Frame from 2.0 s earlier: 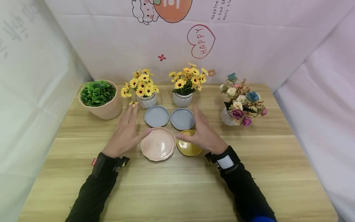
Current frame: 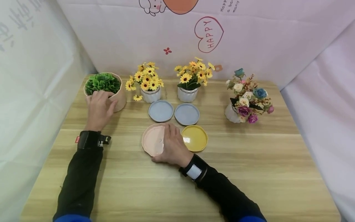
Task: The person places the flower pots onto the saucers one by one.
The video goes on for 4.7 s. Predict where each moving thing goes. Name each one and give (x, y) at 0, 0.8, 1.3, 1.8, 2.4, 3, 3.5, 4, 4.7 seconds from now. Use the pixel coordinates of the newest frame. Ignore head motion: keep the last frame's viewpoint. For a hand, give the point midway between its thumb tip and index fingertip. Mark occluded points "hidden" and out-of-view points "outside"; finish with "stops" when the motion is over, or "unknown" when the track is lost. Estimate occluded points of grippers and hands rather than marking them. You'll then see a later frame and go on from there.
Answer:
green plant in pink pot: (106, 93) (111, 102) (119, 109) (138, 115) (164, 123) (177, 131) (178, 134) (179, 134) (175, 132)
pink saucer: (159, 140) (176, 142) (176, 143) (176, 142) (177, 144) (179, 153) (180, 154) (178, 155) hidden
yellow saucer: (194, 138) (211, 139) (216, 137) (216, 137) (216, 137) (216, 137) (216, 137) (218, 139) (216, 142)
left hand: (119, 98) (123, 110) (130, 124) (146, 132) (168, 145) (178, 152) (181, 154) (168, 133) (172, 134)
right hand: (161, 143) (179, 144) (180, 144) (179, 143) (183, 139) (189, 138) (188, 138) (189, 134) (183, 132)

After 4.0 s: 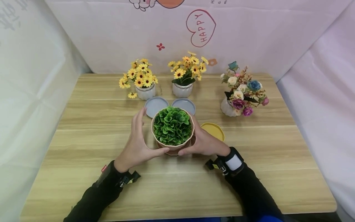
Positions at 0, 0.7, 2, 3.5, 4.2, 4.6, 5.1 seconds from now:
green plant in pink pot: (173, 130) (170, 128) (168, 115) (177, 98) (186, 92) (185, 89) (180, 87)
pink saucer: (174, 151) hidden (171, 137) (178, 118) (184, 112) (184, 109) (180, 107)
blue-gray saucer: (156, 107) (156, 107) (150, 101) (155, 91) (158, 91) (157, 89) (153, 88)
blue-gray saucer: (184, 107) (184, 107) (193, 107) (205, 102) (212, 100) stops
yellow daisies in white pot: (143, 80) (143, 80) (143, 80) (137, 71) (138, 71) (138, 71) (134, 69)
yellow daisies in white pot: (185, 75) (185, 75) (185, 75) (185, 75) (194, 62) stops
left hand: (162, 130) (167, 131) (167, 115) (175, 97) (183, 91) (182, 88) (177, 86)
right hand: (184, 130) (178, 128) (177, 113) (187, 95) (195, 89) (194, 86) (188, 84)

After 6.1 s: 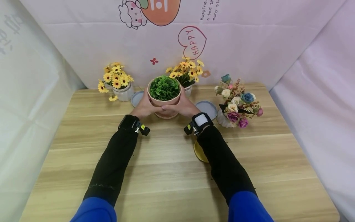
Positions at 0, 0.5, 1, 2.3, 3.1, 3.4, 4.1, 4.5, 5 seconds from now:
blue-gray saucer: (139, 99) (135, 98) (134, 99) (134, 99) (135, 106) (134, 110) (138, 127) (148, 140) (159, 148)
yellow daisies in white pot: (119, 82) (114, 82) stops
left hand: (162, 94) (159, 91) (157, 92) (116, 93) (120, 85) stops
right hand: (174, 93) (171, 91) (169, 92) (137, 113) (139, 115) (141, 118) (145, 138) (155, 152) (166, 161)

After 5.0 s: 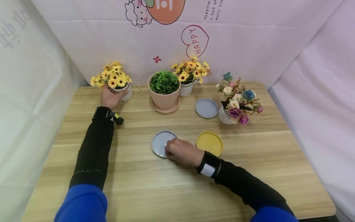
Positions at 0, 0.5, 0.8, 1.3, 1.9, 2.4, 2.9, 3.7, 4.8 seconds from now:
blue-gray saucer: (165, 144) (171, 146) (174, 147) (174, 147) (173, 147) (174, 147) (173, 147) (173, 147) (176, 150)
yellow daisies in white pot: (115, 81) (115, 87) (116, 91) (118, 99) (119, 111) (121, 119) (124, 126) (127, 127) (165, 129)
left hand: (124, 84) (124, 90) (125, 94) (126, 102) (128, 114) (130, 123) (134, 130) (141, 129) (179, 135)
right hand: (171, 157) (178, 160) (180, 161) (181, 160) (181, 157) (177, 147) (177, 148) (177, 147) (181, 145)

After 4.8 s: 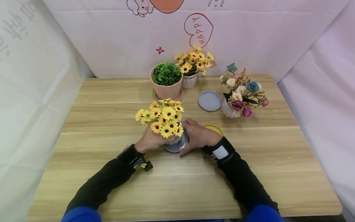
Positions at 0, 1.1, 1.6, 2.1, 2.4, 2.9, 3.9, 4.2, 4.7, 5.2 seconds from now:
blue-gray saucer: (176, 142) (175, 148) (172, 149) (163, 142) (158, 138) (151, 134) (140, 118) (137, 113) (134, 106) (133, 104)
yellow daisies in white pot: (165, 121) (171, 128) (169, 129) (164, 127) (157, 122) (146, 116) (131, 98) (128, 94) (127, 87) (126, 86)
left hand: (179, 128) (185, 133) (180, 133) (177, 134) (170, 130) (158, 122) (142, 101) (139, 98) (135, 89) (135, 88)
right hand: (181, 138) (179, 136) (175, 142) (171, 136) (165, 131) (156, 124) (141, 108) (141, 103) (139, 95) (140, 91)

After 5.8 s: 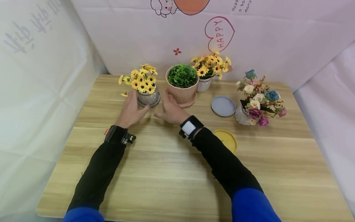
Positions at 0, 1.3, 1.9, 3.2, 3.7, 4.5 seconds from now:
yellow saucer: (225, 141) (225, 141) (225, 141) (223, 142) (210, 140) (187, 132)
left hand: (147, 97) (203, 125) (225, 138) (227, 142) (214, 139) (191, 131)
right hand: (161, 100) (236, 126) (254, 115) (250, 103) stops

